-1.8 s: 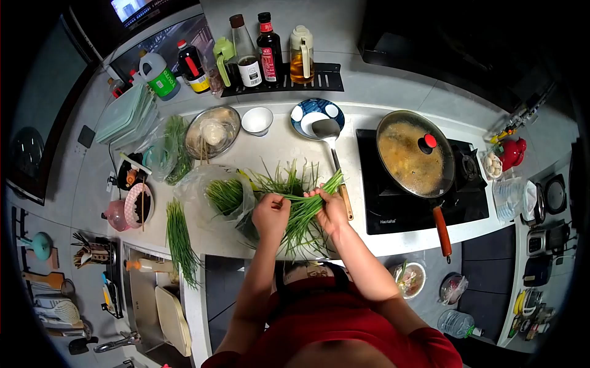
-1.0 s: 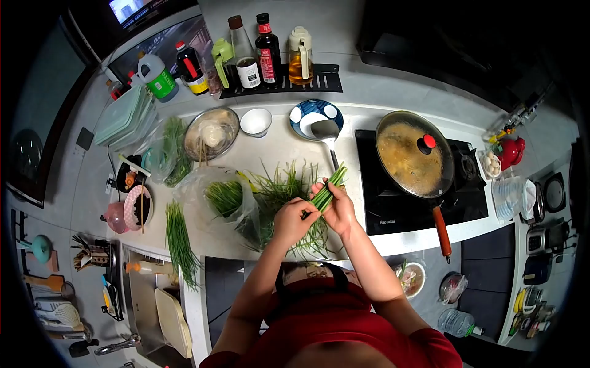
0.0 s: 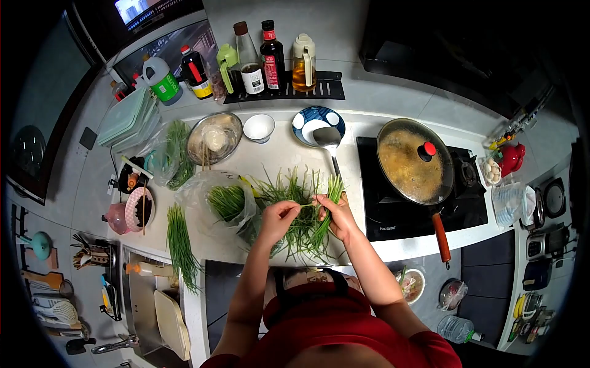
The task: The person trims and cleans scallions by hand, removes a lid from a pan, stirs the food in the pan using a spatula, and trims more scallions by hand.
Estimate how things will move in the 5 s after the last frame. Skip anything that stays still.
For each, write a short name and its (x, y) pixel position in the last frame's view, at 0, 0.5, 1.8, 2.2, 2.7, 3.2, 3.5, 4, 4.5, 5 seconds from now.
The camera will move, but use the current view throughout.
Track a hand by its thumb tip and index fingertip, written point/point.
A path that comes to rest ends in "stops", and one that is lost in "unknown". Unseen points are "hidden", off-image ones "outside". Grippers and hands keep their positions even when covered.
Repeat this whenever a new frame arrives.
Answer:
bunch of green scallions: (327, 210) (326, 218) (320, 207) (237, 216) (167, 230) (170, 232) hidden hidden hidden hidden
left hand: (296, 209)/(297, 207) (267, 192)/(267, 191) (313, 218)/(320, 214) (235, 232)/(236, 219) (167, 238)/(161, 230) (187, 240)/(179, 232) (215, 242)/(211, 233) (284, 264)/(283, 255) (273, 296)/(269, 290) (302, 306)/(300, 303)
right hand: (319, 196)/(315, 197) (317, 207)/(312, 210) (323, 193)/(321, 192) (238, 206)/(235, 202) (181, 230)/(186, 221) (211, 236)/(210, 227) (243, 241)/(241, 233) (338, 257)/(336, 251) (302, 288)/(300, 288) (307, 292)/(308, 293)

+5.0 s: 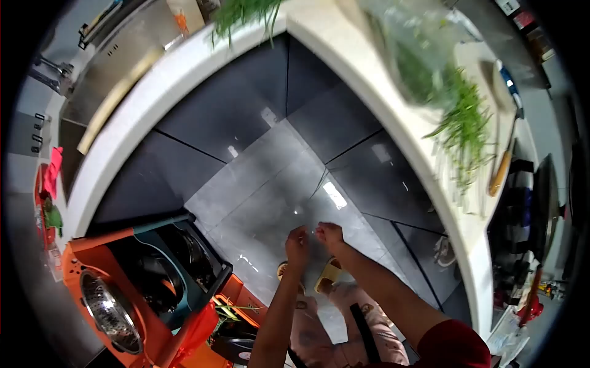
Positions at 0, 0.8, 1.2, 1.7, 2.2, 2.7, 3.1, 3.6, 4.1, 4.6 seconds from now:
single scallion stalk: (319, 184) (320, 183) (318, 186) (315, 188) (325, 233) (468, 282) (538, 151) (551, 155) (547, 110) (536, 82)
left hand: (304, 234)/(304, 227) (298, 214)/(299, 211) (298, 215)/(299, 212) (297, 210)/(297, 207) (329, 221)/(331, 211) (477, 265)/(462, 204) (532, 142)/(517, 150) (552, 144)/(551, 137) (510, 64)/(502, 60) (527, 67)/(522, 69)
right hand: (319, 222)/(318, 225) (309, 201)/(313, 203) (309, 204)/(313, 206) (310, 203)/(312, 205) (340, 263)/(345, 261) (441, 348)/(449, 315) (563, 178)/(560, 176) (548, 149)/(541, 139) (545, 120)/(538, 113) (534, 94)/(528, 89)

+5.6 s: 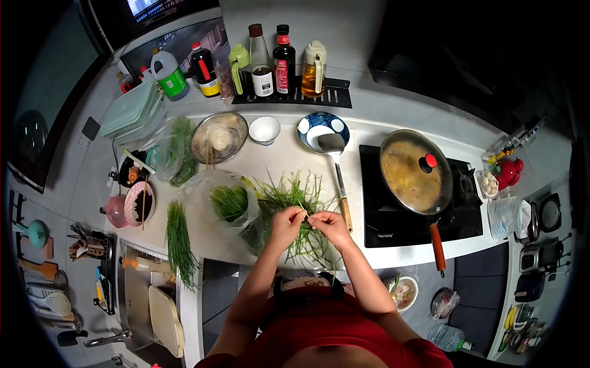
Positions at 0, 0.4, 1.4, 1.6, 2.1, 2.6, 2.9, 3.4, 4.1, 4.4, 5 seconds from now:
single scallion stalk: (308, 219) (311, 222) (313, 217) (315, 217) (326, 219) (341, 220) (339, 215) (241, 223) (271, 198) (378, 192) (413, 188)
left hand: (304, 212)/(301, 214) (309, 215)/(306, 216) (298, 205)/(299, 207) (302, 207)/(300, 210) (315, 208)/(314, 212) (319, 205)/(318, 208) (310, 215)/(297, 213) (210, 240)/(209, 235) (275, 194)/(277, 187) (385, 188)/(388, 185) (419, 183)/(420, 178)
right hand: (310, 221)/(309, 220) (313, 224)/(313, 225) (319, 221)/(314, 224) (321, 221)/(316, 224) (331, 222)/(327, 222) (346, 224)/(342, 226) (341, 221)/(339, 220) (245, 221)/(241, 220) (322, 193)/(318, 191) (424, 172)/(434, 161) (423, 158)/(433, 153)

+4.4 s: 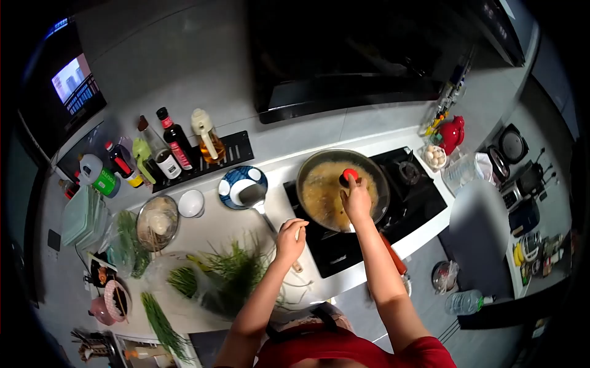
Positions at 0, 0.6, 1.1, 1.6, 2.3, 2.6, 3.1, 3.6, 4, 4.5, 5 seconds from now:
single scallion stalk: (298, 234) (325, 222) outside outside hidden hidden hidden hidden hidden hidden hidden
glass pan lid with red knob: (343, 190) (340, 191) (202, 327) outside (88, 330) (72, 296) (73, 292) stops
left hand: (304, 228)/(306, 223) (329, 214)/(329, 208) (209, 362)/(204, 358) outside outside (103, 352)/(99, 349) (96, 330)/(93, 327) (97, 330)/(93, 326) (113, 342)/(108, 338) (182, 336)/(177, 329) (265, 304)/(263, 297)
right hand: (343, 192)/(350, 176) (334, 180)/(343, 171) (195, 325)/(188, 316) outside (92, 331)/(97, 332) (75, 299)/(79, 301) (75, 292)/(80, 292) (77, 296)/(82, 291) (97, 317)/(95, 310) (175, 315)/(173, 309) (292, 263)/(294, 257)

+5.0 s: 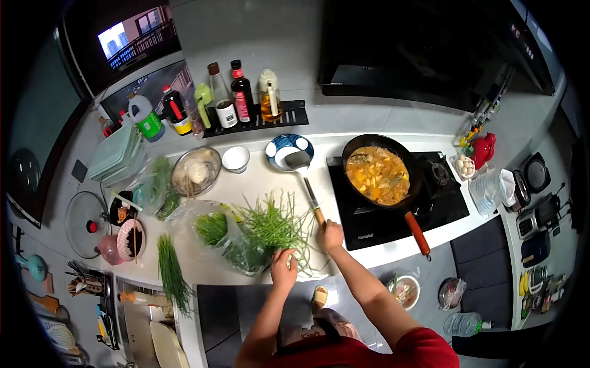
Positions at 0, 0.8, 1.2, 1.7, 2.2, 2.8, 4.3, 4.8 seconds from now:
metal spatula with wooden handle: (310, 190) (376, 188) (406, 187) (408, 183) (411, 188) (419, 198) (422, 202) (416, 189)
left hand: (294, 258)/(294, 250) (322, 230)/(325, 223) (349, 228)/(352, 221) (374, 234)/(375, 227) stops
right hand: (323, 230)/(326, 225) (387, 230)/(387, 219) (432, 211)/(425, 209) (436, 198)/(431, 201) (440, 203)/(435, 207) (449, 213)/(441, 213) (451, 215)/(446, 218) (444, 209)/(437, 210)

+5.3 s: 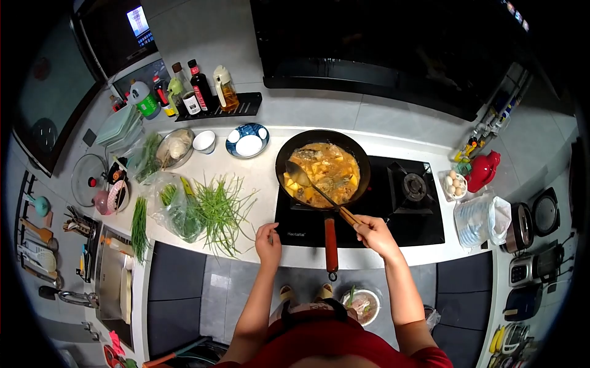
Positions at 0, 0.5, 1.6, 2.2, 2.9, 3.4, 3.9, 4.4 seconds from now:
metal spatula with wooden handle: (325, 197) (371, 212) (381, 195) (363, 182) (385, 196) (362, 215) (328, 198) (333, 196)
left hand: (274, 232)/(276, 225) (282, 226)/(285, 219) (293, 221)/(297, 216) (285, 222)/(289, 216) (297, 225)/(301, 218) (294, 228)/(298, 220) (279, 228)/(283, 221) (283, 230)/(286, 223)
right hand: (357, 225)/(350, 221) (410, 236)/(411, 226) (409, 217)/(407, 208) (383, 207)/(382, 196) (408, 224)/(410, 215) (390, 235)/(388, 227) (347, 230)/(346, 218) (350, 230)/(350, 218)

